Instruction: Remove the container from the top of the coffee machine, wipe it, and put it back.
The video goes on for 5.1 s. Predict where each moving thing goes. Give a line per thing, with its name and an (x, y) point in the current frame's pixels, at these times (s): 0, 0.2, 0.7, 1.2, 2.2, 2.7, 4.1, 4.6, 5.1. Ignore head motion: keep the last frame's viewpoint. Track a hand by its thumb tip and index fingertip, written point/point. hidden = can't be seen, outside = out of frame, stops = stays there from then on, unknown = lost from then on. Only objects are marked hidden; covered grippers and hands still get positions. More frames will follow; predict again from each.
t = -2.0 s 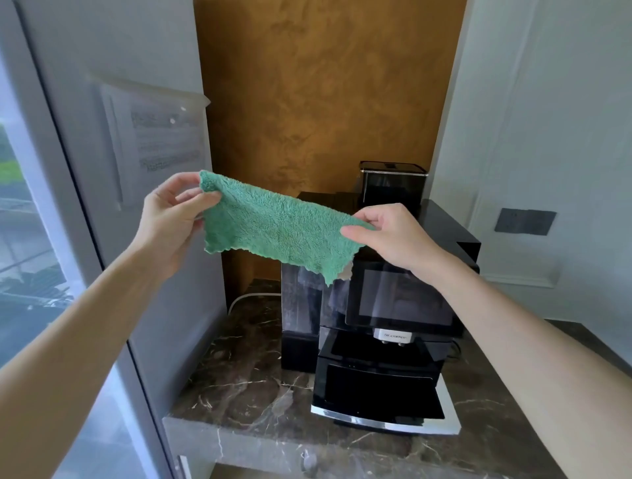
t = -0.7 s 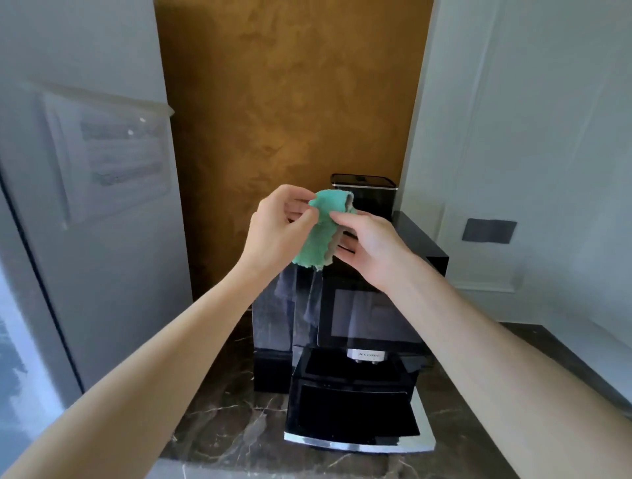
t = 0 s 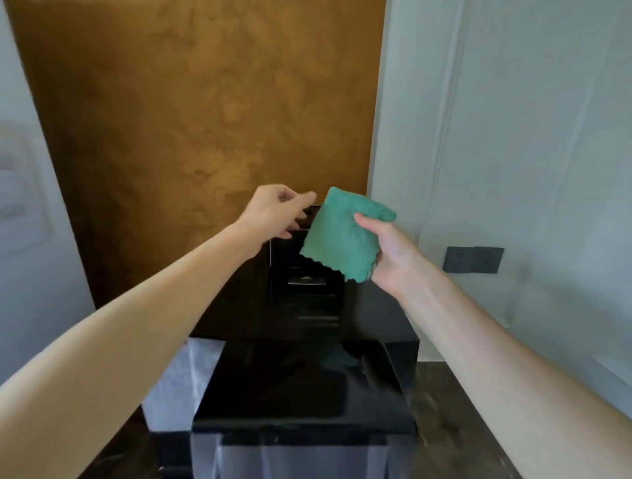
green cleaning cloth: (344, 234) (378, 209) (363, 205) (366, 201) (102, 363) outside outside outside outside
black square lid with silver rim: (307, 217) (307, 217) (301, 219) (294, 219) (27, 380) outside outside outside outside
left hand: (314, 191)/(305, 201) (280, 186)/(270, 201) (263, 213)/(261, 224) (253, 212)/(255, 224) outside outside outside outside outside
right hand: (348, 218)/(346, 218) (380, 195)/(383, 197) (364, 190)/(370, 190) (368, 182)/(373, 182) (94, 319)/(115, 312) outside outside outside outside

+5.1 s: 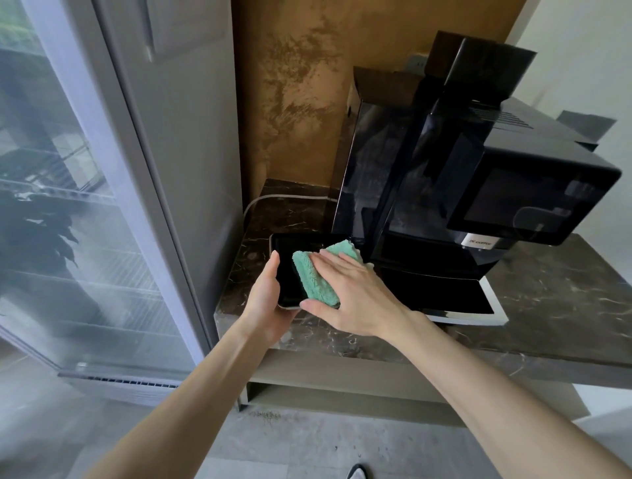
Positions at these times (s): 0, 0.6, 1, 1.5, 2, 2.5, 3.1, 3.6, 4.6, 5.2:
green cleaning cloth: (324, 272) (385, 205) (331, 244) (316, 263) (358, 260) (355, 230) (350, 242) (349, 252) (327, 212) (316, 254)
black square lid with silver rim: (314, 272) (326, 280) (338, 281) (336, 268) (328, 270) (334, 268) (319, 256) (312, 250) (293, 245) (311, 244)
left hand: (280, 253)/(305, 258) (282, 259)/(303, 264) (298, 250)/(324, 253) (274, 241)/(317, 257) (291, 251)/(309, 256) (298, 249)/(314, 242) (282, 238)/(301, 234) (276, 233)/(296, 233) (264, 237)/(281, 227) (272, 237)/(322, 245)
right hand: (303, 299)/(311, 248) (390, 199)/(383, 192) (317, 249)/(312, 224) (297, 289)/(281, 265) (373, 234)/(355, 236) (343, 250)/(336, 220) (342, 268)/(336, 263) (339, 274)/(323, 263) (306, 223)/(308, 201) (287, 284)/(282, 247)

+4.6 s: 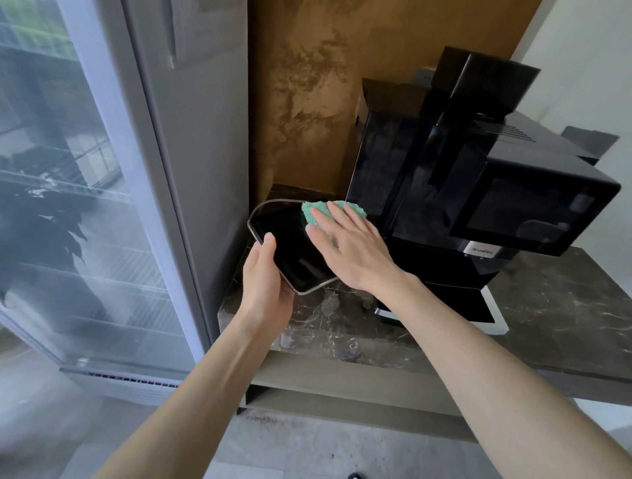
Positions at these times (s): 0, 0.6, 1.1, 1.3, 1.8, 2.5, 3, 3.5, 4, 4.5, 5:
green cleaning cloth: (333, 215) (321, 255) (330, 232) (324, 231) (325, 229) (372, 234) (352, 270) (360, 275) (359, 262) (358, 284) (357, 260)
black square lid with silver rim: (299, 246) (317, 246) (358, 266) (359, 262) (361, 263) (335, 265) (334, 302) (309, 291) (315, 282) (314, 277) (321, 286)
left hand: (271, 237)/(288, 228) (279, 237)/(327, 247) (302, 240)/(334, 240) (298, 234)/(335, 235) (321, 257)/(334, 237) (305, 280)/(315, 245) (304, 242)/(305, 230) (294, 233)/(306, 260) (275, 234)/(298, 252) (280, 246)/(284, 262) (306, 222)/(318, 245)
right hand: (313, 225)/(315, 204) (293, 282)/(289, 247) (310, 247)/(301, 216) (309, 244)/(291, 216) (313, 234)/(303, 204) (371, 235)/(371, 222) (342, 265)/(343, 264) (349, 271)/(349, 275) (352, 256)/(346, 250) (351, 281)/(348, 285) (353, 262)/(345, 259)

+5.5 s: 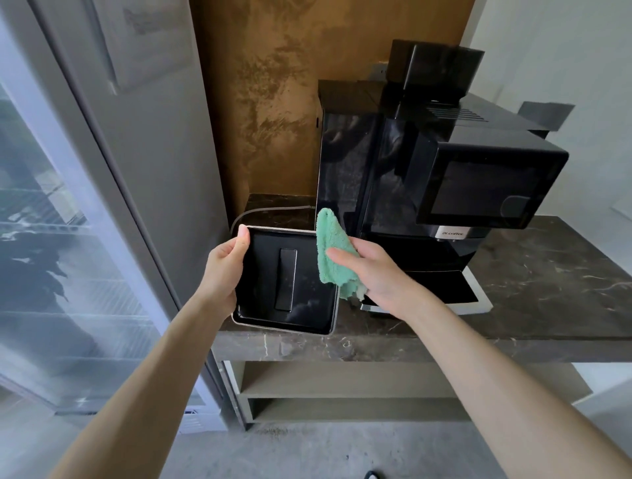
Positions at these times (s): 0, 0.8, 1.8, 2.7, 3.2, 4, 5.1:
green cleaning cloth: (336, 253) (355, 260) (348, 282) (372, 273) (354, 291) (324, 313) (350, 262)
black square lid with silver rim: (286, 279) (299, 264) (292, 269) (314, 250) (294, 274) (297, 250) (307, 228)
left hand: (246, 226)/(270, 242) (259, 250)/(270, 261) (251, 241)/(266, 249) (279, 202)/(295, 213) (302, 209)/(297, 232) (277, 189)/(282, 208) (292, 209)/(264, 195)
right hand: (328, 251)/(321, 245) (345, 256)/(341, 257) (337, 279)/(332, 279) (363, 272)/(358, 259) (343, 291)/(339, 276) (314, 313)/(309, 299) (342, 262)/(344, 255)

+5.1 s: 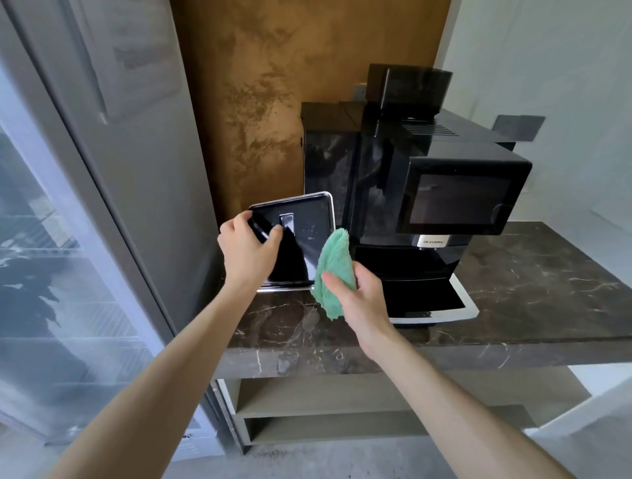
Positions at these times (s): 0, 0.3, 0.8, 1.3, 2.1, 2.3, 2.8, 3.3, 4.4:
green cleaning cloth: (334, 273) (365, 198) (465, 77) (487, 44) (472, 61) (479, 67) (463, 66) (462, 69) (435, 113)
black square lid with silver rim: (291, 242) (303, 188) (390, 68) (429, 41) (405, 63) (404, 67) (409, 64) stops
left hand: (277, 225)/(250, 212) (261, 187)/(249, 171) (343, 79)/(337, 66) (396, 42)/(390, 37) (373, 53)/(379, 53) (372, 55)/(374, 59) (374, 58)/(378, 62) (381, 52)/(373, 64) (437, 85)/(431, 112)
right hand: (325, 273)/(327, 266) (359, 190)/(355, 189) (464, 52)/(458, 60) (482, 29)/(477, 43) (468, 51)/(471, 64) (472, 47)/(462, 67) (457, 46)/(448, 64) (459, 46)/(451, 62) (456, 91)/(440, 90)

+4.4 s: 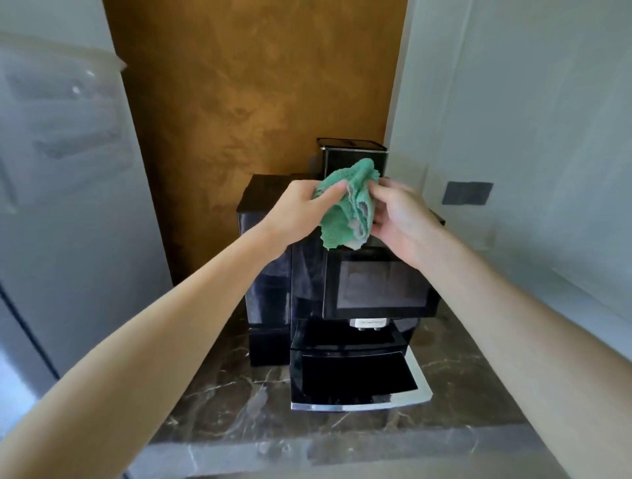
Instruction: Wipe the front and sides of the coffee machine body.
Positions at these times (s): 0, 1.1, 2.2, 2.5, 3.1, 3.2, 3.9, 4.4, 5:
green cleaning cloth: (348, 204) (402, 232) (337, 268) (344, 267) (427, 262) (407, 272) (435, 284) (441, 289) (424, 292)
left hand: (342, 182)/(345, 203) (309, 189)/(319, 188) (358, 211)/(367, 222) (392, 201)/(399, 220) (389, 214)/(396, 217) (390, 215)/(397, 219) (386, 210)/(393, 211) (415, 223)/(411, 221) (429, 219)/(410, 210)
right hand: (366, 185)/(352, 183) (389, 200)/(383, 205) (317, 281)/(341, 251) (317, 263)/(357, 244) (424, 261)/(460, 251) (388, 268)/(427, 259) (444, 284)/(471, 277) (462, 251)/(438, 243) (439, 280)/(421, 273)

